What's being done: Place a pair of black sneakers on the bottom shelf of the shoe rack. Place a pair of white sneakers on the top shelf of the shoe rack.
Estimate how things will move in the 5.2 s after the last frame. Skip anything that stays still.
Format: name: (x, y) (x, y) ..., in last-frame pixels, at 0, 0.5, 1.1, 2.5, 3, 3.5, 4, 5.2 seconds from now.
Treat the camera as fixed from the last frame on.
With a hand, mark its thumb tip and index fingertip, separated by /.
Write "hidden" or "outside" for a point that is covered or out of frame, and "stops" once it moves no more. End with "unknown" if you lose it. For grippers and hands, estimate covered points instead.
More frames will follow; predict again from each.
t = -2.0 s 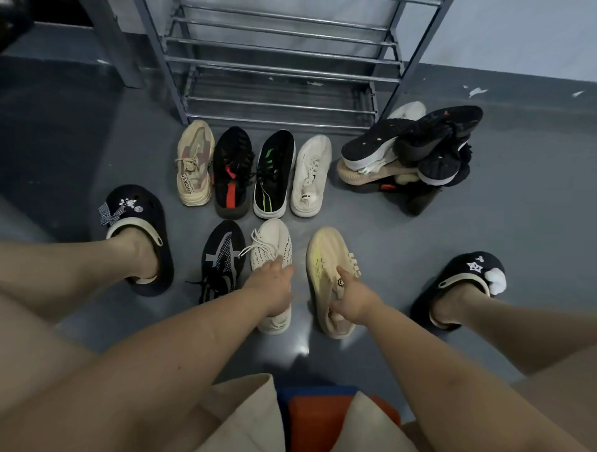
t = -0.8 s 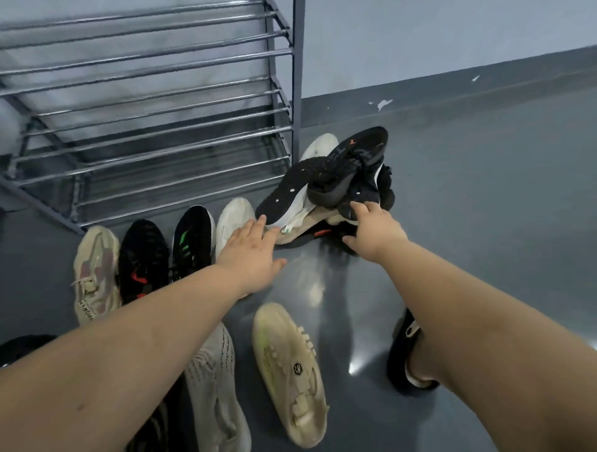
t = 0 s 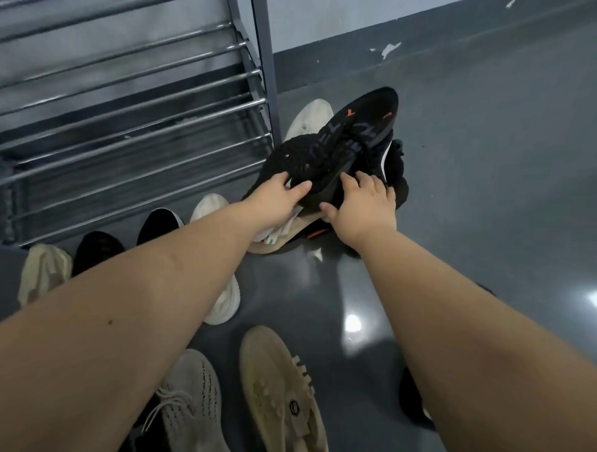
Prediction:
black sneaker with orange marks: (350, 142) (322, 159) (203, 344) (324, 378) stops
off-white sneaker with green heel stripe: (285, 172) (285, 172) (285, 172) (285, 172) (285, 172) (285, 172) (287, 182) (205, 319)
left hand: (309, 183)/(295, 177) (286, 183)/(277, 180) (164, 440)/(180, 394) outside/(289, 413) (278, 380)/(262, 328) (235, 293)/(217, 245) (241, 226)/(225, 210) (141, 414)/(161, 389)
right hand: (323, 200)/(345, 168) (301, 206)/(320, 173) (165, 412)/(199, 366) (354, 432)/(369, 382) (316, 391)/(325, 328) (281, 284)/(283, 242) (258, 235)/(281, 197) (156, 421)/(191, 359)

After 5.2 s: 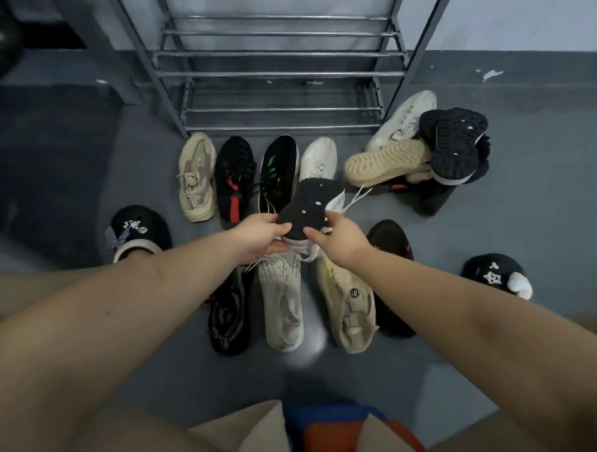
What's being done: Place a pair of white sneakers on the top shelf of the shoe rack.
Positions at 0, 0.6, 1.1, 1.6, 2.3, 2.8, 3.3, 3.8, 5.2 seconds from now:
off-white sneaker with green heel stripe: (282, 298) (282, 298) (282, 298) (282, 298) (282, 298) (282, 298) (282, 298) (283, 286) (283, 284)
off-white sneaker with green heel stripe: (311, 211) (308, 242) (304, 255) (296, 255) (315, 266) (335, 285) (332, 288) stops
left hand: (291, 227)/(296, 224) (288, 270)/(286, 241) (288, 231)/(279, 243) (277, 253)/(280, 249) (313, 284)/(315, 288) (257, 302)/(252, 296) (266, 310)/(264, 306) (281, 324)/(270, 321) (285, 303)/(277, 303)
right hand: (304, 229)/(320, 213) (294, 232)/(307, 249) (305, 246)/(296, 262) (310, 261)/(295, 270) (324, 272)/(317, 279) (346, 302)/(343, 300) (342, 317)/(344, 312) (343, 312)/(349, 304) (345, 311)/(344, 306)

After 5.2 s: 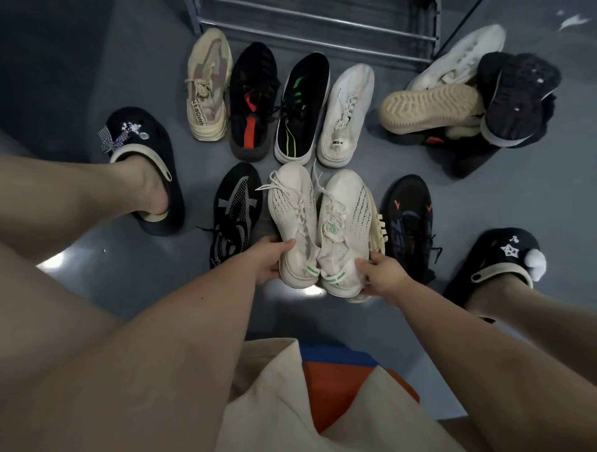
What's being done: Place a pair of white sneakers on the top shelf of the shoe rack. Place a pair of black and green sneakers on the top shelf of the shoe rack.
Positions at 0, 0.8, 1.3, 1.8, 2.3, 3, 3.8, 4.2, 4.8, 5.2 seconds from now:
off-white sneaker with green heel stripe: (294, 224) (302, 202) (361, 90) outside hidden hidden outside stops
off-white sneaker with green heel stripe: (343, 233) (361, 207) (426, 129) outside hidden outside outside stops
left hand: (296, 243)/(285, 242) (295, 199)/(308, 205) (321, 109)/(347, 120) outside unknown
right hand: (356, 261)/(353, 255) (378, 238)/(368, 234) (460, 164)/(440, 153) outside unknown

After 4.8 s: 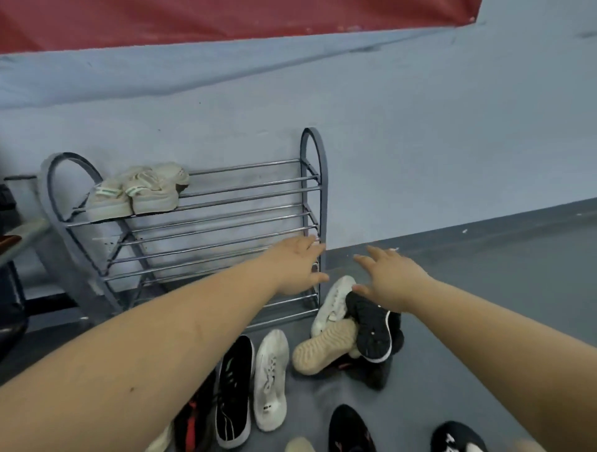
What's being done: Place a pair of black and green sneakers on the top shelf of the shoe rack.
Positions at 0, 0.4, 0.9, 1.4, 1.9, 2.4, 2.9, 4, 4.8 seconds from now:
black and green sneaker: (372, 328) (372, 328) (372, 328) (374, 322) (336, 329) (284, 354) (264, 361) (244, 412) (248, 392)
left hand: (329, 271)/(326, 236) (353, 297)/(347, 272) (363, 335)/(351, 318) (374, 346)/(369, 341) (322, 337)/(330, 321) (270, 384)/(261, 331) (246, 368)/(263, 376) (232, 414)/(241, 425) (240, 405)/(246, 411)
right hand: (350, 284)/(352, 249) (397, 305)/(402, 283) (390, 342)/(395, 330) (384, 347)/(384, 337) (332, 333)/(333, 350) (270, 339)/(264, 368) (264, 350)/(254, 382) (257, 430)/(248, 430) (257, 415)/(253, 409)

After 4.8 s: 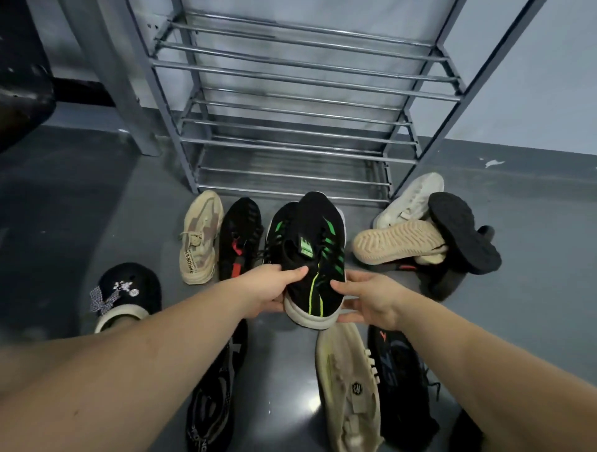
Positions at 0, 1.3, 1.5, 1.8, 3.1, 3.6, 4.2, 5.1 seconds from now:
black and green sneaker: (279, 235) (289, 242) (290, 244) (283, 260) outside outside outside outside
black and green sneaker: (314, 259) (323, 255) (323, 252) (322, 260) outside outside outside outside
left hand: (309, 270)/(309, 276) (285, 274)/(279, 278) (288, 270)/(286, 274) (278, 273)/(281, 280) outside/(354, 3) outside outside outside
right hand: (328, 286)/(319, 278) (324, 269)/(325, 273) (322, 275)/(328, 271) (323, 277)/(325, 277) outside outside outside outside

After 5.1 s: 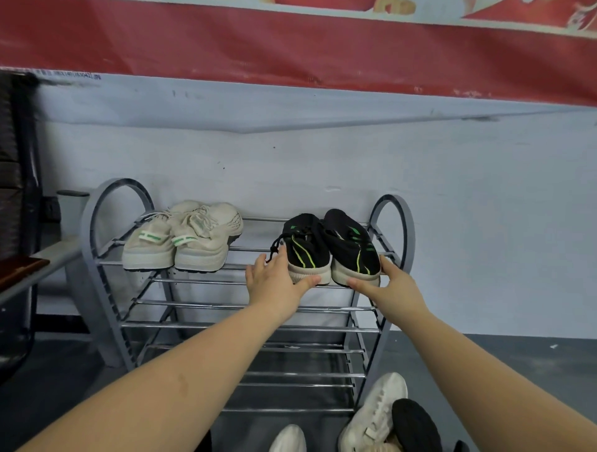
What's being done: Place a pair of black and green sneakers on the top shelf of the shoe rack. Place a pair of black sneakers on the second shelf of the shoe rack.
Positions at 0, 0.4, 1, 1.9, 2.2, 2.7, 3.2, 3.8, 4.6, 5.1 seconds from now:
black sneaker with lettered heel strap: (416, 427) (416, 427) (416, 427) (416, 427) (416, 427) (416, 427) outside outside outside outside
left hand: (318, 270)/(283, 239) (316, 271)/(280, 241) (324, 319)/(308, 262) outside outside/(373, 451) outside/(384, 442) outside outside outside outside
right hand: (348, 277)/(360, 255) (345, 277)/(362, 259) (344, 330)/(368, 277) outside outside outside outside outside outside outside

